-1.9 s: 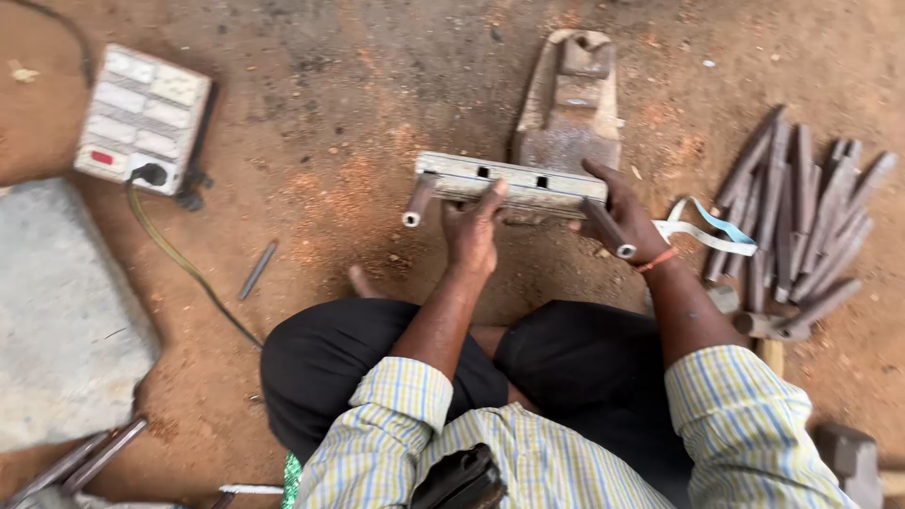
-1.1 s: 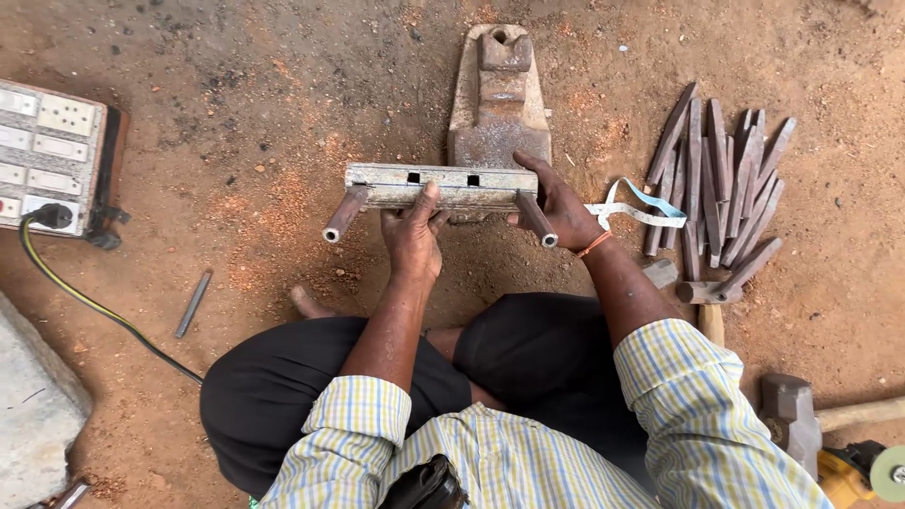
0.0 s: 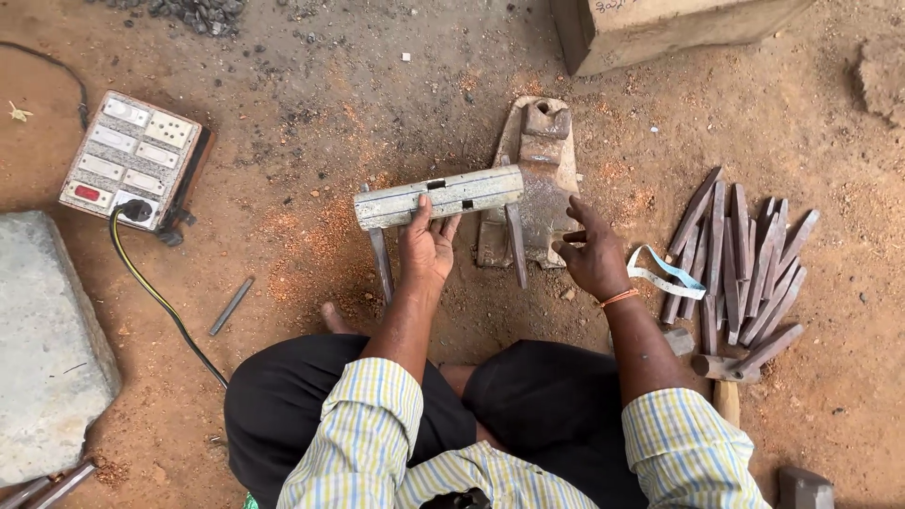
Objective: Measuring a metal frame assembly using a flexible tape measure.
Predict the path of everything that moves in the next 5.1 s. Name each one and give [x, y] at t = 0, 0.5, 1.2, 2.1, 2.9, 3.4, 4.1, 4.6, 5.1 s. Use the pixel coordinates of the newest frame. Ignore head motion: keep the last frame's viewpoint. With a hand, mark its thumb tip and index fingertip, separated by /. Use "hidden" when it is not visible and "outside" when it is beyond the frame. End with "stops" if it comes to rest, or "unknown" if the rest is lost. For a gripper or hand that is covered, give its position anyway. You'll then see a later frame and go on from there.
grey metal tube frame with two prongs: [438, 197] [427, 177] [438, 172] [432, 183] stops
white and blue flexible tape measure: [662, 277] [662, 277] [662, 277] [532, 312] [507, 280] [511, 251] [533, 262] [460, 296] [492, 275]
left hand: [425, 201]/[419, 193] [418, 176]/[420, 175] [448, 178]/[453, 190] [509, 326]/[507, 317] [447, 295]/[451, 287] [421, 281]/[422, 283] [468, 308]/[477, 306] [452, 310]/[450, 299] [433, 295]/[435, 294]
right hand: [555, 246]/[574, 196] [536, 251]/[546, 215] [681, 218]/[683, 214] [519, 324]/[518, 315] [522, 266]/[518, 270] [543, 236]/[545, 225] [521, 268]/[507, 240] [465, 310]/[475, 311] [521, 274]/[529, 270]

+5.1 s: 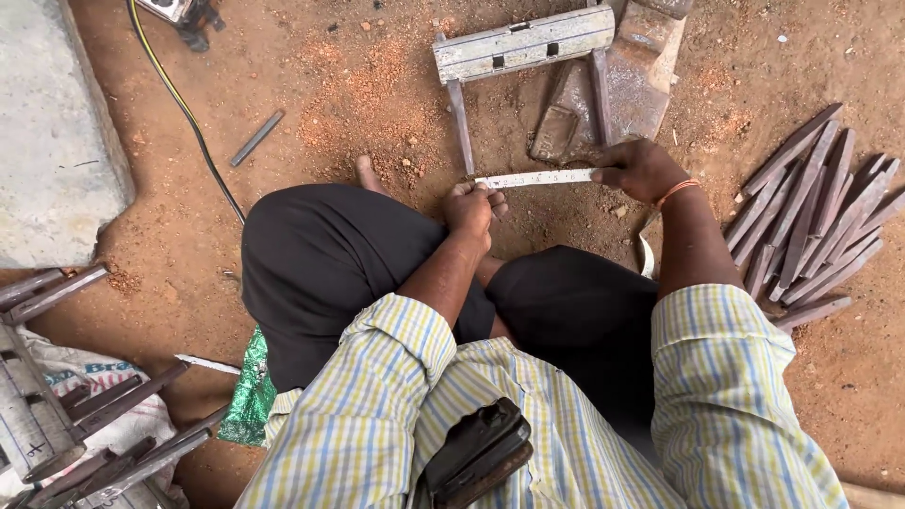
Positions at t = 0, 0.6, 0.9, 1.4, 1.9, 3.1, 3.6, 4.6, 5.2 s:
white and blue flexible tape measure: [552, 177] [556, 167] [554, 163] [558, 162] [560, 163] [590, 225] [596, 270] [725, 294] [646, 206]
left hand: [485, 184]/[486, 184] [472, 180]/[474, 179] [471, 181]/[472, 180] [476, 179]/[480, 179] [484, 174]/[485, 175] [503, 214]/[503, 209] [554, 287]/[547, 265] [431, 197]/[392, 160] unknown
right hand: [591, 180]/[598, 178] [612, 155]/[609, 150] [616, 150]/[614, 146] [620, 147]/[617, 142] [625, 143]/[620, 136] unknown

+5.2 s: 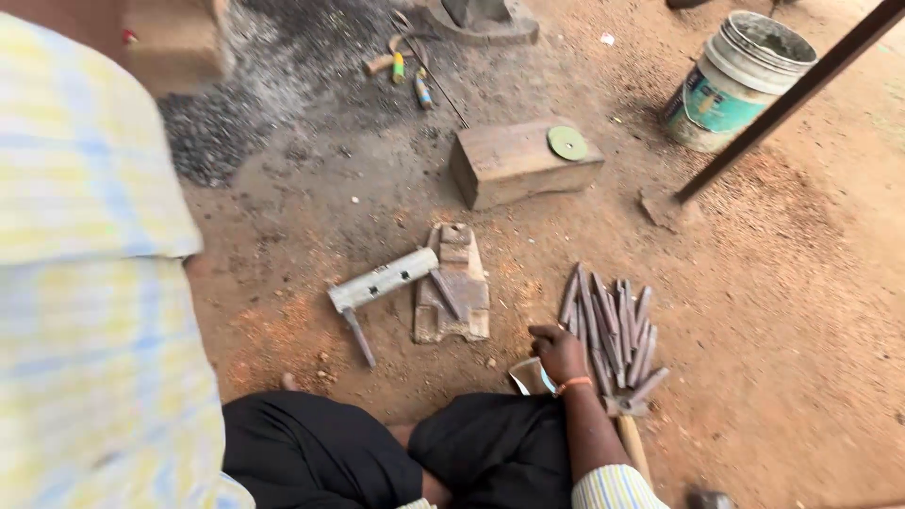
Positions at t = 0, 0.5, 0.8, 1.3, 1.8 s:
white and blue flexible tape measure: [530, 376] [550, 391] [561, 391] [542, 385] [545, 383]
left hand: [444, 165]/[446, 92] [322, 332]/[294, 273] [471, 503]/[448, 470] [463, 496]/[450, 444] outside/[473, 497]
right hand: [540, 339]/[533, 330] [577, 393]/[583, 396] [508, 426]/[495, 423] [565, 377]/[550, 373] [567, 370]/[554, 367]

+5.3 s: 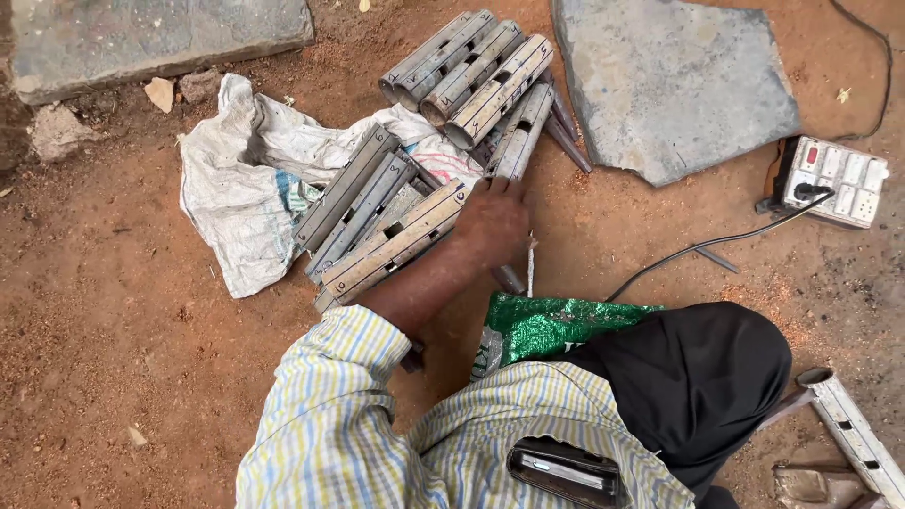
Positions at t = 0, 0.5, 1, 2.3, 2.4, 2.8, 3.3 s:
left hand: [532, 242]/[519, 201] [506, 139]/[481, 108] [466, 65]/[446, 84] [759, 460]/[770, 422] outside/[715, 500] outside outside

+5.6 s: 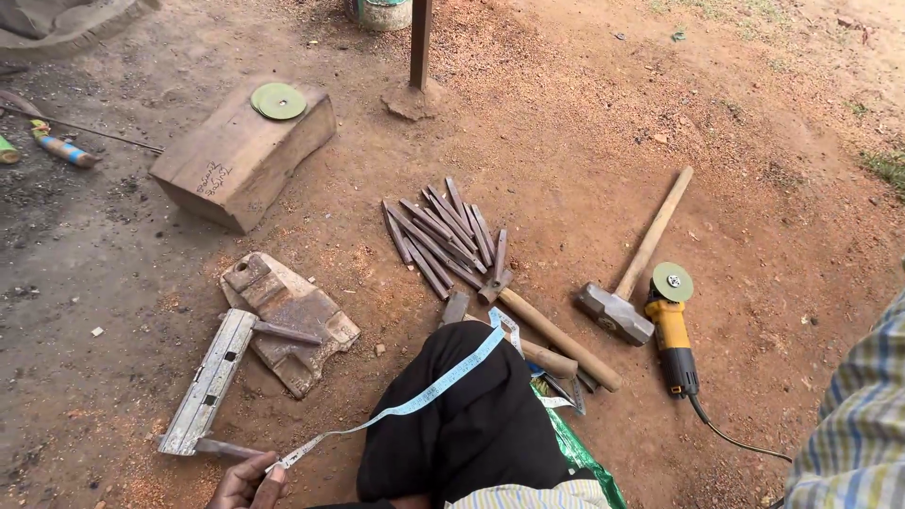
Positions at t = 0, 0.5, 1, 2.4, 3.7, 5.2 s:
white and blue flexible tape measure: [431, 392] [428, 394] [383, 408] hidden [333, 392] [287, 396]
left hand: [276, 470]/[269, 460] [286, 459]/[282, 445] [266, 453]/[269, 430] unknown

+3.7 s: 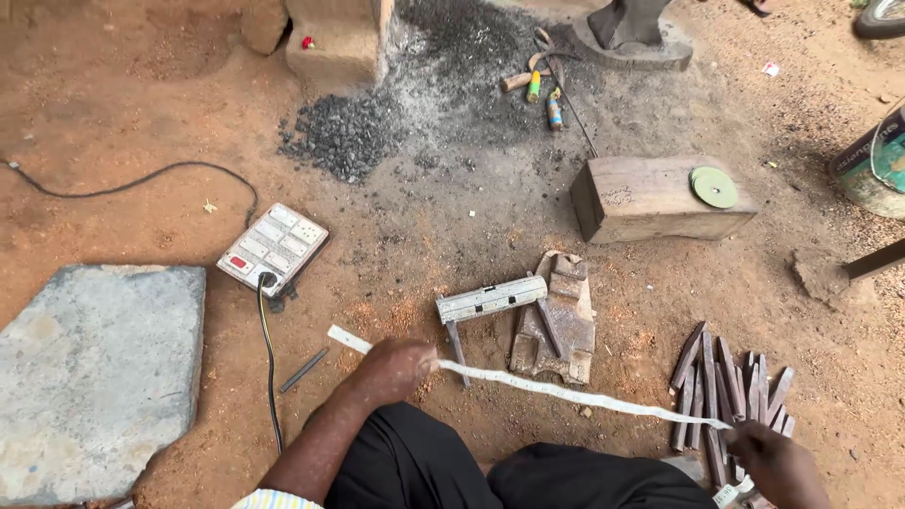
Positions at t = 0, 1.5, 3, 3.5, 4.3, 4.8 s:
white and blue flexible tape measure: [566, 394] [566, 368] [605, 368] [529, 365] [545, 366] [574, 391]
left hand: [437, 366]/[428, 372] [463, 388]/[457, 385] [537, 391]/[536, 395] [493, 378]/[500, 377] [472, 379]/[475, 380] [517, 364]/[512, 353]
right hand: [731, 436]/[736, 434] [746, 347]/[727, 347] [542, 386]/[530, 366] [543, 362]/[541, 358] [577, 358]/[576, 354] [520, 370]/[520, 370]

